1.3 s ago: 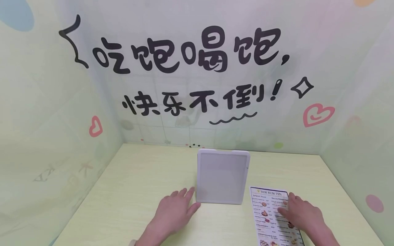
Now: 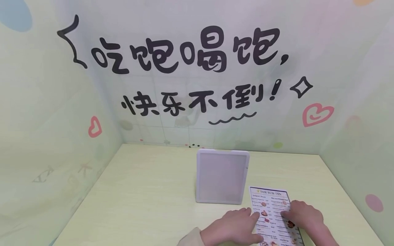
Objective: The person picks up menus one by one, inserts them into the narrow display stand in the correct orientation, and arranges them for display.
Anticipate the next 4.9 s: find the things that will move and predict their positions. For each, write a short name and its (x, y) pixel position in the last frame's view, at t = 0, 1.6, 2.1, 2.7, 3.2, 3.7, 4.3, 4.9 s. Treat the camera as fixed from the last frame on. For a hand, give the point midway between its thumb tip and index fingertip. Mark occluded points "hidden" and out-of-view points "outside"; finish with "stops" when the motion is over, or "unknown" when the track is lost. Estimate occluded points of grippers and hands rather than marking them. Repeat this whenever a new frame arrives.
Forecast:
Dim Sum Inn paper menu: (275, 219) (276, 214) (281, 209) (290, 187) (280, 176) (273, 160) (252, 136) (239, 125)
left hand: (256, 227) (262, 230) (262, 218) (262, 205) (254, 199) (231, 171) (209, 145) (199, 135)

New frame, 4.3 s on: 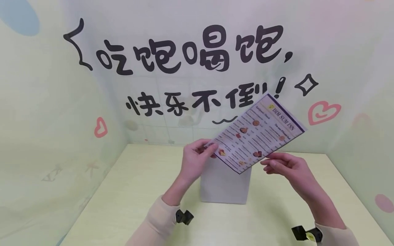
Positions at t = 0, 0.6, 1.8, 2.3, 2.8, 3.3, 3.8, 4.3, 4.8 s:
Dim Sum Inn paper menu: (255, 135) (242, 124) (245, 115) (245, 116) (242, 121) (242, 122) (242, 124) (234, 133) (230, 139)
left hand: (212, 144) (202, 134) (208, 130) (209, 132) (205, 130) (204, 132) (206, 136) (206, 135) (204, 131)
right hand: (261, 161) (245, 145) (243, 135) (244, 134) (245, 135) (248, 134) (252, 131) (246, 135) (243, 141)

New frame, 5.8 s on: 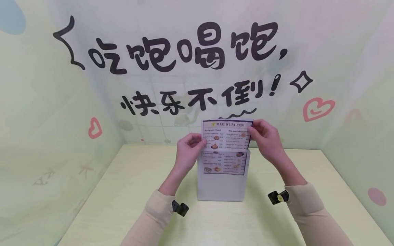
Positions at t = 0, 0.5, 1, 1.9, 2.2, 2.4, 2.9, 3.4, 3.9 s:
Dim Sum Inn paper menu: (227, 148) (225, 154) (224, 159) (223, 164) (223, 166) (223, 167) (223, 171) stops
left hand: (200, 139) (200, 132) (201, 134) (199, 140) (199, 142) (199, 142) (199, 143) (200, 147) (200, 148)
right hand: (242, 127) (242, 134) (240, 137) (238, 137) (237, 139) (237, 141) (236, 145) (237, 147) (237, 150)

